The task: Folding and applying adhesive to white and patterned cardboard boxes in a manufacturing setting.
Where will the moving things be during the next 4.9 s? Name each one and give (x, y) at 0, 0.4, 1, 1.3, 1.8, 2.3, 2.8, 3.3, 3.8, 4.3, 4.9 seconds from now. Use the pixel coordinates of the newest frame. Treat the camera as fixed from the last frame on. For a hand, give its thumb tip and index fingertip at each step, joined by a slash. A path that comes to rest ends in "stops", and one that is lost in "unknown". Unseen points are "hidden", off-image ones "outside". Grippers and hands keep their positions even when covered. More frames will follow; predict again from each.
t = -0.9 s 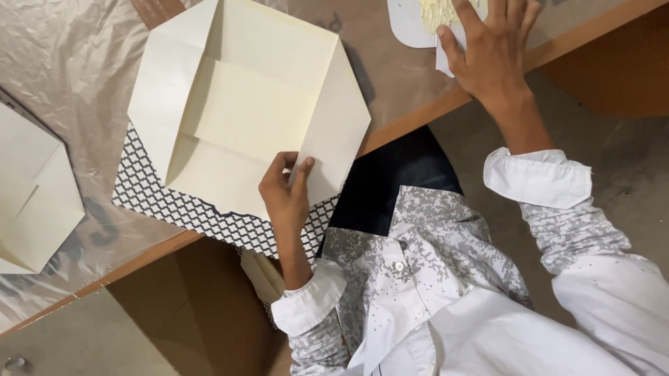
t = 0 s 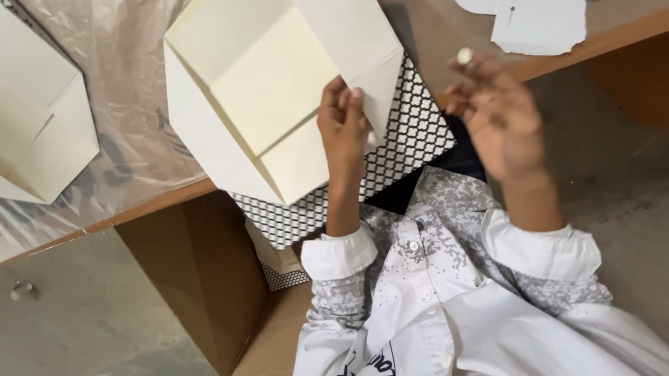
partly folded cream box with black-and-white patterned body: (287, 99) (287, 110) (285, 113) (283, 114) (277, 112) (273, 116) (274, 118) (277, 115) (279, 111) (286, 118) (282, 119)
left hand: (357, 91)/(352, 81) (368, 108)/(363, 99) (368, 111)/(365, 100) (364, 111)/(363, 99) (351, 107)/(349, 98) (352, 107)/(349, 99) (350, 108)/(346, 98) (354, 113)/(351, 101) (345, 98)/(328, 79) (271, 232)/(249, 238) (273, 217)/(298, 204)
right hand: (485, 99)/(468, 62) (425, 116)/(423, 80) (423, 113)/(418, 79) (421, 130)/(406, 106) (406, 170)/(387, 162) (407, 143)/(386, 140) (406, 166)/(387, 161) (418, 107)/(397, 77) (407, 178)/(396, 161) (500, 33)/outside (507, 28)/(513, 1)

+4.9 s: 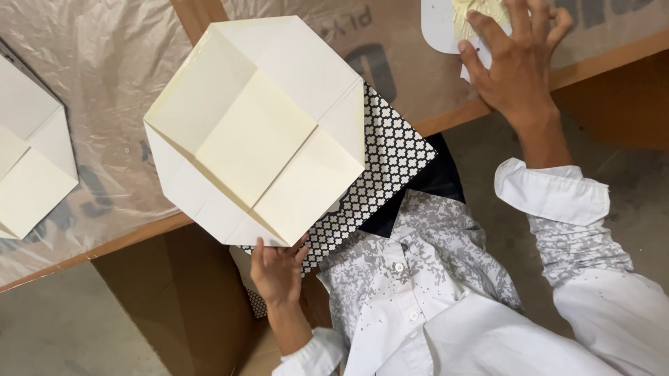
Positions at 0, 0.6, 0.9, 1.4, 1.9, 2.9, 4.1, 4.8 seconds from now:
partly folded cream box with black-and-white patterned body: (267, 141) (256, 137) (270, 140) (271, 142) (267, 140) (261, 131) (258, 125) (277, 110)
left hand: (259, 239)/(285, 224) (302, 208)/(309, 179) (320, 197)/(341, 173) (322, 196)/(345, 174) (310, 201)/(337, 186) (293, 199)/(303, 161) (291, 191)/(309, 161) (305, 187)/(318, 153)
right hand: (475, 54)/(479, 30) (470, 90)/(451, 58) (364, 126)/(352, 97) (361, 111)/(347, 87) (361, 125)/(345, 103) (362, 178)/(333, 166) (368, 129)/(336, 126) (367, 147)/(353, 112)

